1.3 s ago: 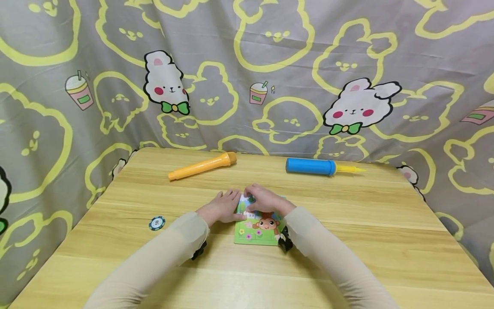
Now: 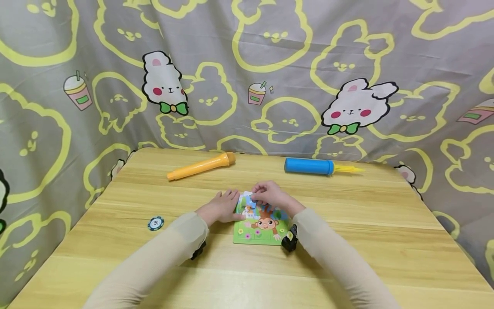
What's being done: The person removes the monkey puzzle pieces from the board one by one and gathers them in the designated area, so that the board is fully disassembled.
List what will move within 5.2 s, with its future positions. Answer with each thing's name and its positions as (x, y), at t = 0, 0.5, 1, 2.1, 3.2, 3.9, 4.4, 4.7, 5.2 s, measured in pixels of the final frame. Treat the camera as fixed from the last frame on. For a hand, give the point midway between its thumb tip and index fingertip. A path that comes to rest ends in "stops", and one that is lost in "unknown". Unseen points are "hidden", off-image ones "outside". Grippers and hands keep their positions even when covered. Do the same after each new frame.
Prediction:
puzzle corner piece with sky and green leaves: (249, 200) (285, 199) (304, 199) hidden (305, 199) stops
puzzle piece with branch and monkey tail: hidden (262, 203) (262, 203) (262, 203) (260, 204) (262, 203) (273, 191) (298, 189) (332, 198)
right hand: (252, 198) (288, 195) (306, 192) (276, 192) (254, 208) (260, 201) (278, 188) (303, 185) (336, 192)

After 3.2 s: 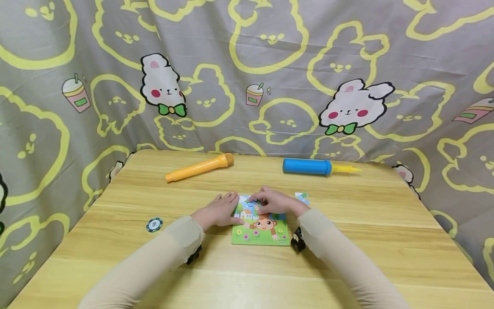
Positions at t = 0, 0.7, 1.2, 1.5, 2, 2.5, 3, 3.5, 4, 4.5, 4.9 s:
puzzle piece with branch and monkey tail: (258, 204) (260, 203) (270, 192) (295, 189) (330, 197) (335, 200) stops
right hand: (252, 208) (259, 202) (276, 188) (300, 185) (334, 192) (337, 196) (334, 190) (292, 192) (269, 211) stops

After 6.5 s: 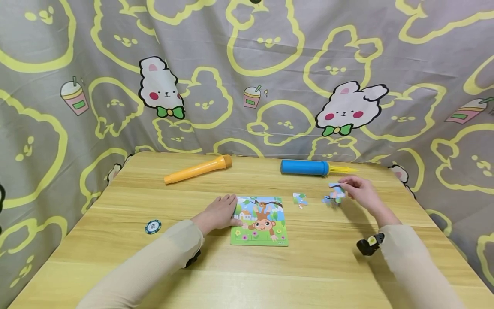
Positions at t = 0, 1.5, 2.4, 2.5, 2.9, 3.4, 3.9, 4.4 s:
puzzle corner piece with dark branch tip: (337, 191) (368, 203) stops
right hand: (342, 184) (367, 186) (281, 193) (272, 199) (251, 216) (247, 223) stops

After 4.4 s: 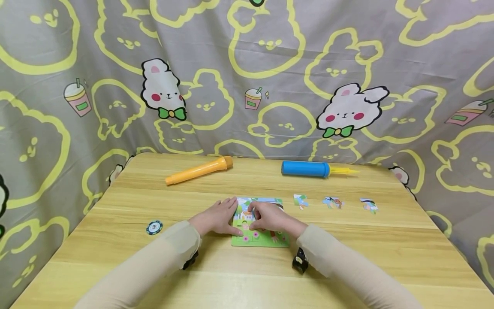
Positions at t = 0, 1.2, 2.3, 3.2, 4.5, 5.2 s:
puzzle piece with white house and fence: (245, 217) (291, 215) (311, 230) stops
puzzle piece with monkey face: (260, 223) (260, 223) (260, 223) (261, 222) (262, 219) (275, 213)
right hand: (248, 221) (296, 212) (311, 222) (262, 220) (260, 215) (282, 205)

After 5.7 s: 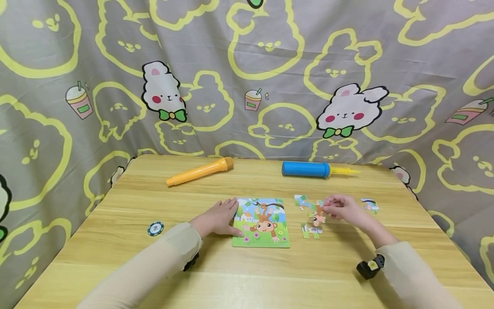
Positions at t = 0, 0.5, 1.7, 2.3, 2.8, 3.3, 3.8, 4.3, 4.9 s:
puzzle piece with monkey face: (318, 215) (347, 228) stops
puzzle piece with monkey ear and fence: (278, 222) (278, 222) (278, 222) (278, 222) (279, 221) (279, 220) (278, 220) (276, 220) (301, 212)
right hand: (326, 209) (352, 225) (317, 213) (277, 222) (273, 223) (273, 222) (276, 225) (276, 227) (305, 213)

